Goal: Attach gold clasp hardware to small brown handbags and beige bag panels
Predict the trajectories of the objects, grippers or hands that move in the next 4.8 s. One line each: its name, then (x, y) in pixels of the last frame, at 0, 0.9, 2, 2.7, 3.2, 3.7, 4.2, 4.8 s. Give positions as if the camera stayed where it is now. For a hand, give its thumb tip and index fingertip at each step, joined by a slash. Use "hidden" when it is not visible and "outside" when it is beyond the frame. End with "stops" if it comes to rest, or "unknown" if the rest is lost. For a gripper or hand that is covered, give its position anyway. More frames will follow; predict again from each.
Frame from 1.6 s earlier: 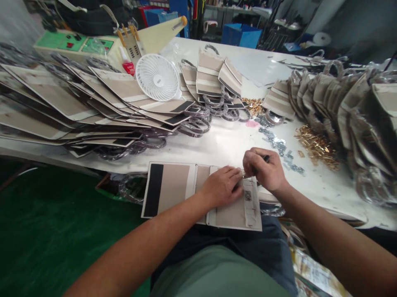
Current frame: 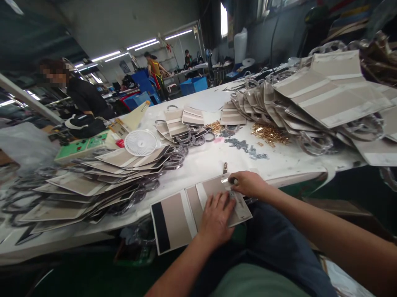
dark-handled metal hand tool: (233, 181) (240, 186) (238, 186) (250, 156) (236, 182) (225, 182) (217, 187) (264, 194)
right hand: (233, 187)/(229, 183) (236, 191)/(233, 187) (235, 190)/(231, 187) (239, 160)/(244, 164) (241, 162)/(242, 172) (213, 177)/(220, 187) (208, 187)/(219, 196) (256, 182)/(258, 196)

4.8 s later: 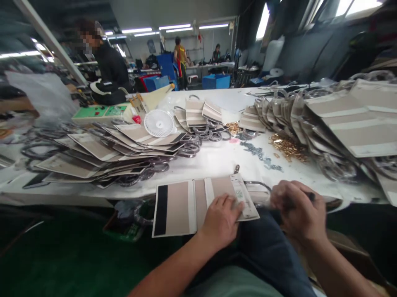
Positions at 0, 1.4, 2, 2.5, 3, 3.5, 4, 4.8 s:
brown handbag panel with beige lining and handles: (203, 205) (244, 240) (216, 201) (211, 218) (214, 234) (225, 247) (233, 256) (239, 238)
left hand: (239, 221)/(244, 204) (186, 179)/(207, 168) unknown
right hand: (286, 187)/(284, 201) (281, 160)/(276, 179) (246, 155)/(242, 167) unknown

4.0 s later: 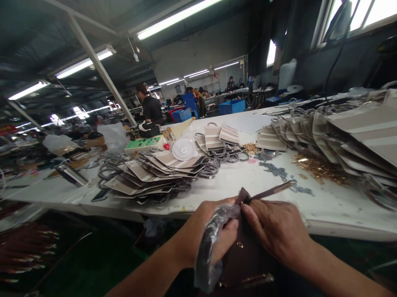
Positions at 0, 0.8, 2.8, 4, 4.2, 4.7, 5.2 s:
brown handbag panel with beige lining and handles: (243, 260) (253, 251) (248, 257) (300, 224) (299, 222) (291, 217) (290, 220)
dark-handled metal hand tool: hidden hidden hidden (267, 193) (276, 197) (256, 202) (245, 199)
left hand: (239, 227)/(244, 225) (238, 194)/(246, 199) (179, 213)/(185, 175) (254, 215)/(256, 218) stops
right hand: (245, 208)/(254, 224) (265, 195)/(291, 224) unknown

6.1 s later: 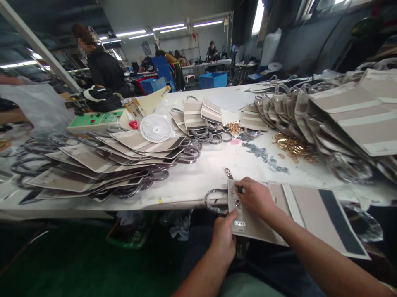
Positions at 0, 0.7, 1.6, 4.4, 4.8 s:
brown handbag panel with beige lining and handles: (290, 214) (289, 215) (281, 211) (236, 194) (264, 197)
dark-handled metal hand tool: (239, 189) (245, 197) hidden hidden hidden
left hand: (236, 211)/(237, 208) (239, 206)/(234, 184) (229, 204)/(233, 183) (229, 203)/(229, 187) (232, 211)/(229, 185)

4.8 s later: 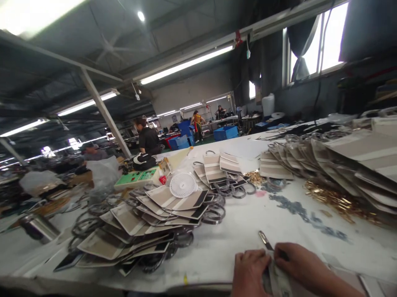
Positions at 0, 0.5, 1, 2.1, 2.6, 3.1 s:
brown handbag panel with beige lining and handles: (335, 287) outside outside outside outside outside
dark-handled metal hand tool: hidden hidden hidden (288, 238) (266, 223) (259, 230)
left hand: outside/(274, 258) (278, 271)/(270, 247) (277, 262)/(277, 257) (278, 255)/(280, 254) unknown
right hand: (280, 261)/(279, 265) (284, 260)/(286, 262) (285, 259)/(288, 261) (293, 219)/(300, 237) (254, 217)/(267, 235) (248, 229)/(261, 241)

